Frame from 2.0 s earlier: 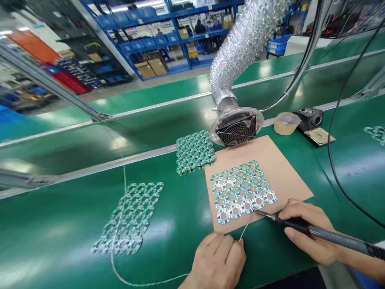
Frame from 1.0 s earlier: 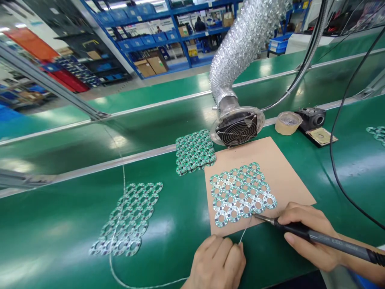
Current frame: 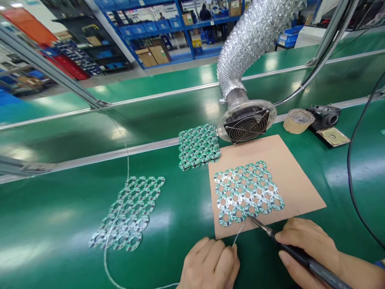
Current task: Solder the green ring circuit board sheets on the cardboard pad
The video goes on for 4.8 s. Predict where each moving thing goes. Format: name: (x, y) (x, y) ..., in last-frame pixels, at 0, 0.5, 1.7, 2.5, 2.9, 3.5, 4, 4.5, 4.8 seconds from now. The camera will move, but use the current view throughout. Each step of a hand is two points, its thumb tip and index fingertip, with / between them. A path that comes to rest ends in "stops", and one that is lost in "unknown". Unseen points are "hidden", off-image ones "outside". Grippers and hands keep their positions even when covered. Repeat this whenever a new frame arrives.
black soldering iron: (312, 264) (310, 264) (307, 261) (308, 257) (309, 257) (306, 257) (302, 254) (302, 255) (309, 256)
long silver solder wire: (106, 247) (107, 246) (106, 248) (107, 244) (108, 239) (113, 233) stops
left hand: (233, 243)/(229, 267) (233, 242)/(229, 267) (233, 245)/(229, 271) (236, 239)/(231, 260) (236, 236)/(231, 255) (237, 235)/(234, 247) (236, 232)/(234, 245) (236, 232)/(236, 244) (235, 235)/(234, 248)
right hand: (288, 251)/(278, 242) (286, 250)/(277, 241) (285, 255)/(275, 243) (287, 249)/(276, 238) (287, 248)/(277, 236) (286, 248)/(276, 236) (282, 244)/(272, 232) (281, 244)/(273, 232) (290, 248)/(278, 236)

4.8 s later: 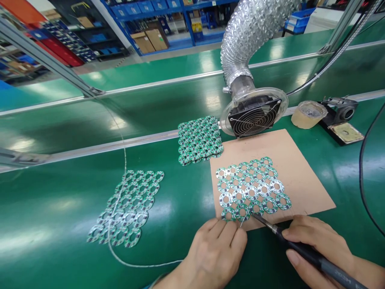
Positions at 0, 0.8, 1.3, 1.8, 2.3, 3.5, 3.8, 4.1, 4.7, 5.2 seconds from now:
black soldering iron: (319, 262) (319, 261) (301, 268) (311, 262) (298, 231) (292, 241) (307, 232) (304, 233) (309, 223) (308, 226)
long silver solder wire: (109, 230) (104, 233) (100, 238) (99, 237) (99, 229) (102, 226) (106, 224) (110, 220) (118, 213) (119, 209)
left hand: (238, 233)/(237, 247) (231, 234)/(228, 247) (230, 234)/(225, 252) (225, 228)/(226, 232) (217, 216)/(222, 215) (224, 219)/(225, 226) (232, 221)/(236, 221) (235, 218)/(237, 219) (230, 209)/(241, 198) (234, 216)/(235, 220)
right hand: (297, 251)/(285, 239) (297, 249)/(286, 238) (281, 253)/(269, 245) (287, 249)/(277, 239) (275, 223)/(267, 214) (273, 234)/(262, 221) (288, 228)/(277, 218) (285, 228)/(274, 218) (290, 219)/(281, 209) (287, 221)/(276, 211)

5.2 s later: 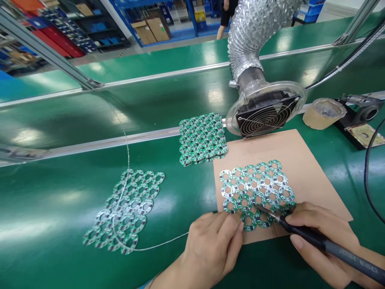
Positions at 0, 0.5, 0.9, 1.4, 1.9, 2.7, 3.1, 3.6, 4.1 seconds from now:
black soldering iron: (325, 245) (321, 249) (323, 247) (319, 247) (318, 248) (314, 245) (320, 245) (298, 228) (292, 231)
left hand: (239, 225)/(240, 229) (240, 228)/(242, 230) (239, 223)/(244, 223) (241, 218)/(244, 219) (240, 219)/(244, 220) (241, 212)/(246, 209) (238, 209)/(244, 208) (222, 205)/(228, 204) (226, 205)/(230, 205)
right hand: (298, 234)/(288, 224) (297, 237)/(284, 227) (300, 237)/(286, 226) (294, 236)/(283, 224) (296, 233)/(283, 225) (289, 233)/(279, 221) (296, 233)/(286, 220) (276, 218)/(264, 207) (272, 220)/(261, 209)

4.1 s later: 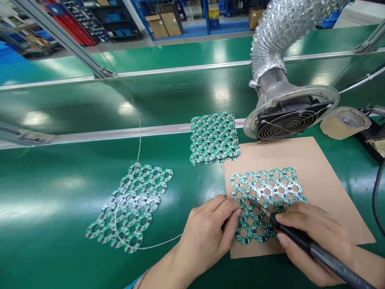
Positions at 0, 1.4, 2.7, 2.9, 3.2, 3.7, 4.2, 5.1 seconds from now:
black soldering iron: (313, 249) (331, 249) (331, 246) (337, 243) (340, 237) (331, 237) (334, 238) (330, 238)
long silver solder wire: (115, 215) (121, 212) (126, 206) (127, 206) (129, 201) (134, 189) stops
left hand: (237, 211)/(241, 211) (240, 214)/(246, 208) (245, 212)/(252, 205) (237, 206)/(250, 195) (248, 204)/(250, 204) (243, 213)/(245, 214) (244, 212)/(248, 209) (247, 208)/(249, 206)
right hand: (287, 233)/(278, 221) (303, 233)/(293, 222) (302, 233)/(293, 221) (307, 231)/(298, 218) (309, 224)/(299, 214) (304, 229)/(295, 217) (305, 230)/(298, 217) (301, 230)/(295, 216)

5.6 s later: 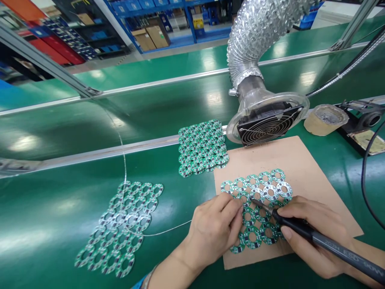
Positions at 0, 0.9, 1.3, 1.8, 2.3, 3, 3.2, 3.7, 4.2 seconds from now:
black soldering iron: (315, 237) (310, 234) (311, 235) (310, 213) (291, 219) (288, 221) (291, 223) (308, 218) (304, 219)
left hand: (239, 209)/(243, 206) (238, 206)/(245, 201) (240, 206)/(245, 201) (220, 198)/(228, 193) (220, 202)/(218, 212) (220, 202)/(217, 211) (220, 202)/(217, 211) (228, 203)/(227, 211) (233, 203)/(229, 213)
right hand: (290, 228)/(280, 215) (285, 224)/(276, 212) (287, 226)/(277, 214) (288, 209)/(278, 196) (274, 213)/(262, 202) (271, 214)/(260, 204) (274, 216)/(262, 205) (289, 210)/(275, 201) (285, 214)/(273, 204)

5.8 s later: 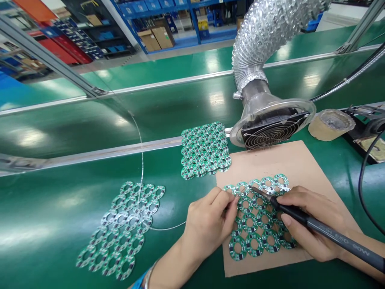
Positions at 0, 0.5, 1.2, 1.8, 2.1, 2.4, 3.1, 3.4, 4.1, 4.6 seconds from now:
black soldering iron: (310, 222) (305, 227) (302, 223) (305, 222) (310, 217) (290, 211) (286, 220) (285, 222) (286, 226) (290, 228)
long silver solder wire: (138, 201) (138, 200) (139, 200) (139, 200) (133, 205) (127, 211) (129, 208) stops
left hand: (234, 198)/(231, 206) (236, 202)/(235, 206) (237, 197)/(235, 202) (237, 196)/(237, 200) (220, 195)/(229, 191) (215, 203)/(217, 207) (220, 202)/(222, 203) (221, 203)/(223, 204) stops
right hand: (290, 214)/(277, 201) (285, 216)/(273, 204) (282, 214)/(271, 201) (284, 211)/(273, 199) (284, 208)/(276, 197) (268, 204)/(260, 197) (269, 213)/(259, 204) (267, 215)/(257, 204) (268, 216)/(257, 207) (271, 219)/(261, 209)

